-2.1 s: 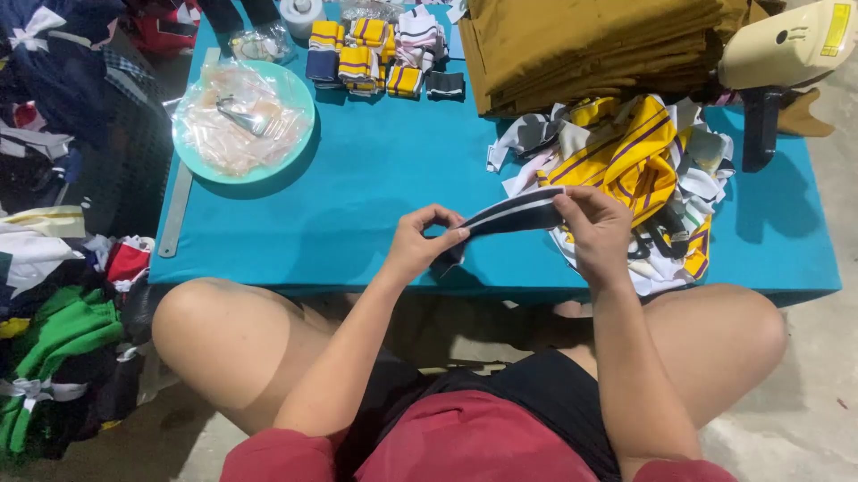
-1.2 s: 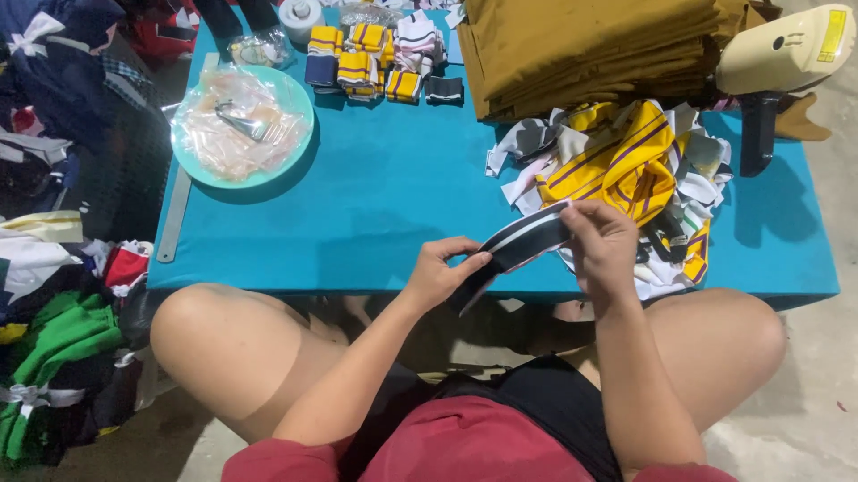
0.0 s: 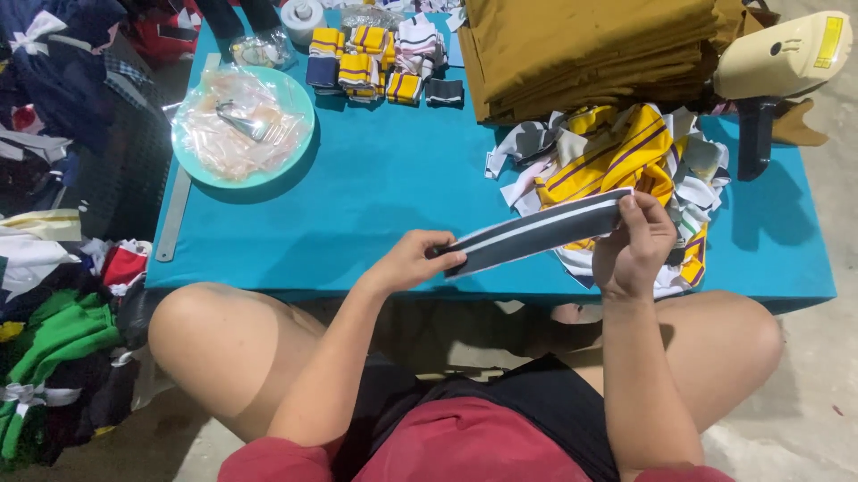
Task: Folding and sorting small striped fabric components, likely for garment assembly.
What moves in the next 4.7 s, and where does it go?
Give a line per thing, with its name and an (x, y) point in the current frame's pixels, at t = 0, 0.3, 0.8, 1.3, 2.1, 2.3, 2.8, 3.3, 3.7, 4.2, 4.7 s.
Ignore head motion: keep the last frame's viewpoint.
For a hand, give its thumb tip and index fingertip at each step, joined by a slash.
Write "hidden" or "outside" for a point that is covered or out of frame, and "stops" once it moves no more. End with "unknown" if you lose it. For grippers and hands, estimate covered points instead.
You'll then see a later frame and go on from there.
black fabric strip with white stripe: (534, 234) (508, 220) (486, 211) (456, 218) (459, 220) (456, 219) (466, 225) (476, 237) stops
left hand: (465, 254)/(458, 263) (432, 216)/(419, 224) (420, 201)/(407, 202) (395, 212)/(388, 218) (388, 220)/(381, 204) (390, 215)/(380, 202) (417, 213)/(416, 203) (470, 242)/(469, 223) (472, 241)/(471, 233) stops
right hand: (629, 192)/(621, 191) (606, 193)/(600, 192) (580, 193)/(575, 192) (538, 203)/(532, 204) (540, 210)/(539, 207) (529, 213)/(529, 211) (518, 210)/(520, 197) (486, 232)/(498, 213) (487, 232)/(483, 230) stops

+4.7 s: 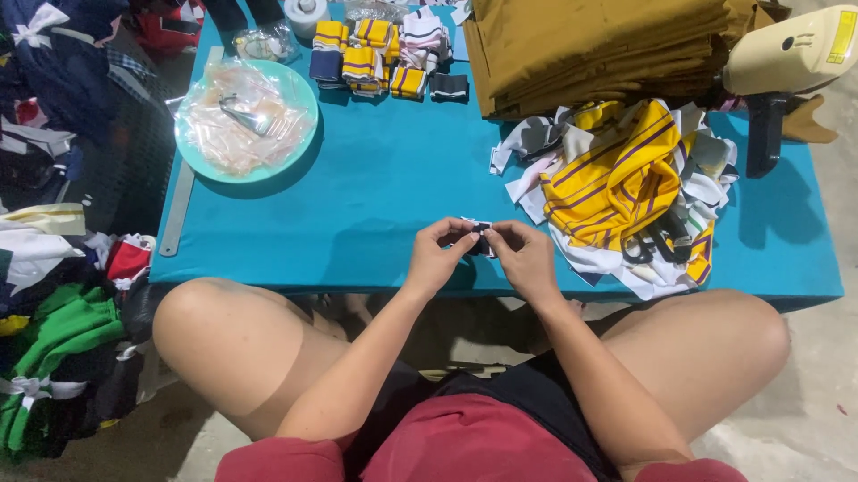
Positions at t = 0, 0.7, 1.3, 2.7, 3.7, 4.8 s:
black fabric strip with white stripe: (479, 238) (472, 233) (471, 264) (478, 238) (476, 241) (471, 252)
left hand: (476, 234)/(476, 226) (480, 237)/(480, 230) (465, 262)/(480, 237) (466, 228)/(477, 223) (479, 241)/(472, 224) (463, 237)/(467, 225)
right hand: (487, 231)/(483, 227) (478, 232)/(475, 231) (482, 246)/(477, 245) (482, 229)/(482, 226) (476, 242)/(480, 214) (466, 252)/(463, 242)

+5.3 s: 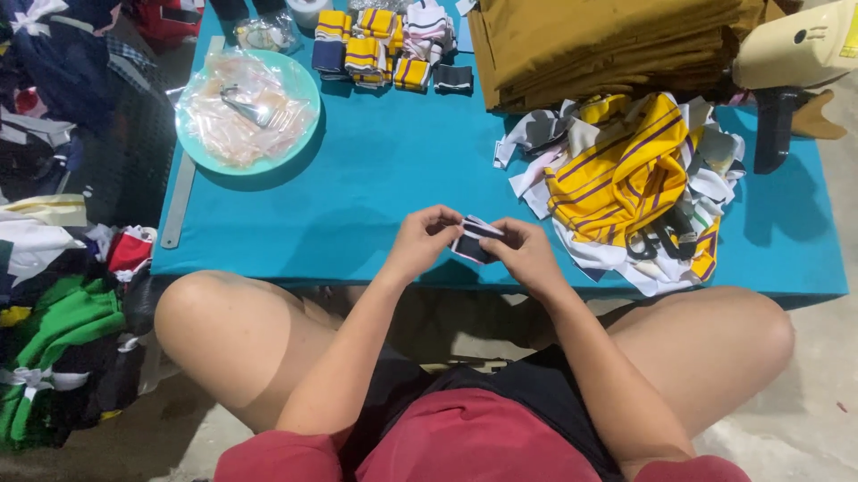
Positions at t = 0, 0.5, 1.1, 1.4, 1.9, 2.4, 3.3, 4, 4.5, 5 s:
black fabric strip with white stripe: (475, 241) (478, 227) (447, 83) (452, 70) (451, 76) stops
left hand: (457, 230)/(466, 222) (456, 221)/(460, 216) (447, 231)/(451, 223) (445, 231)/(449, 225) (450, 229)/(450, 232) (450, 231)/(452, 225) (452, 233)/(454, 228) (590, 223)/(587, 217) (557, 148)/(558, 121) (537, 144)/(542, 152)
right hand: (478, 240)/(477, 235) (483, 218)/(482, 217) (443, 73)/(446, 68) (453, 54)/(455, 52) (457, 68)/(466, 47) (424, 89)/(442, 60) (461, 210)/(460, 176) (625, 203)/(619, 194) (625, 199)/(606, 187) (568, 215)/(572, 179)

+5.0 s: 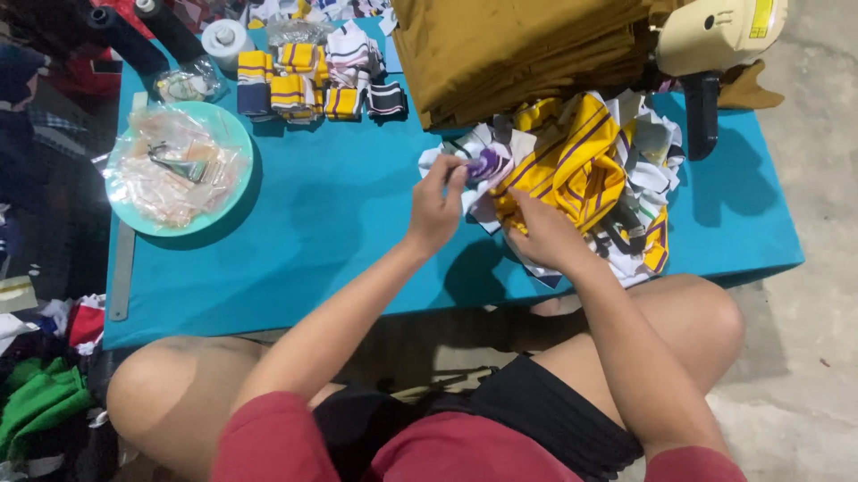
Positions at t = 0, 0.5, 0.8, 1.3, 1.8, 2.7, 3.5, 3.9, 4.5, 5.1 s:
purple and white fabric strip: (480, 166) (342, 234) (372, 296) (383, 304) (426, 284) (408, 223) (397, 291) (411, 270) (410, 273) (413, 252)
left hand: (462, 169)/(469, 174) (309, 201)/(322, 206) (388, 254)/(397, 258) (403, 279)/(396, 270) (393, 278)/(399, 272) (333, 231)/(338, 226) (399, 279)/(409, 266) (376, 262)/(380, 247) (357, 243)/(359, 226) (422, 291)/(424, 262)
right hand: (509, 231)/(508, 193) (494, 240)/(495, 208) (397, 299)/(390, 226) (396, 296)/(385, 263) (431, 271)/(428, 269) (486, 203)/(487, 198) (403, 295)/(389, 261) (424, 275)/(439, 270) (429, 278)/(416, 272) (420, 277)/(412, 224)

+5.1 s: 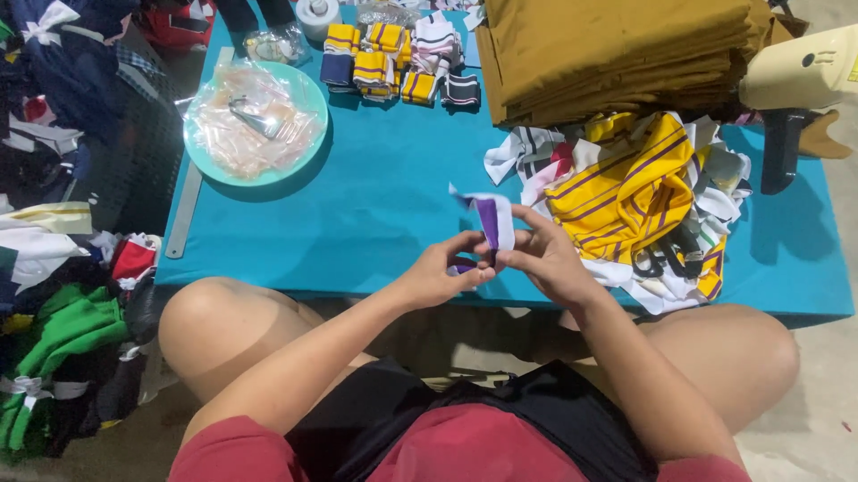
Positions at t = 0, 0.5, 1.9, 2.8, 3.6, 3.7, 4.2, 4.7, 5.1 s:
purple and white fabric strip: (488, 233) (464, 242) (472, 257) (475, 267) (472, 279) (469, 278) (461, 251) (461, 222) (471, 234)
left hand: (493, 273)/(494, 246) (455, 222)/(461, 228) (457, 230)/(453, 236) (483, 261)/(491, 229) (477, 253)/(480, 253) (479, 252)/(484, 249) (435, 207)/(442, 204) (402, 192)/(408, 184) (444, 232)/(448, 224)
right hand: (494, 258)/(492, 206) (473, 249)/(473, 263) (510, 237)/(499, 226) (497, 251)/(512, 193) (467, 268)/(468, 259) (469, 270)/(468, 262) (458, 270)/(462, 275) (501, 234)/(504, 227) (512, 241)/(505, 233)

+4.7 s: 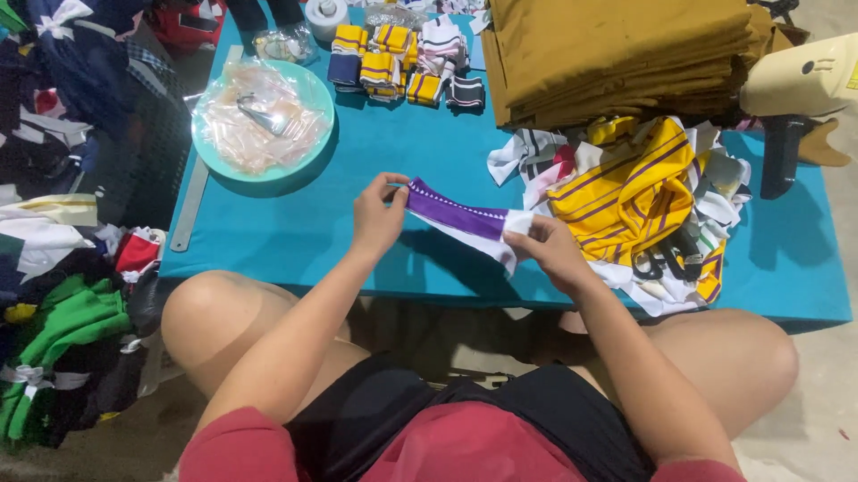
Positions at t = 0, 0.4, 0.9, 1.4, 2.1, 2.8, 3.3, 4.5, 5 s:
purple and white fabric strip: (463, 222) (472, 235) (492, 241) (474, 241) (478, 255) (482, 246) (484, 226) (468, 195) (468, 191)
left hand: (405, 192)/(411, 185) (445, 233)/(450, 225) (503, 218)/(490, 214) (454, 163)/(449, 170) (479, 240)/(480, 237) (457, 252)/(463, 223) (391, 222)/(397, 202) (369, 154)/(369, 154) (366, 145)/(368, 142)
right hand: (502, 235)/(505, 228) (513, 243)/(506, 234) (513, 242)/(509, 240) (512, 245)/(503, 234) (496, 259)/(485, 247) (506, 252)/(508, 231) (571, 231)/(575, 206) (580, 187)/(574, 184) (579, 182)/(577, 184)

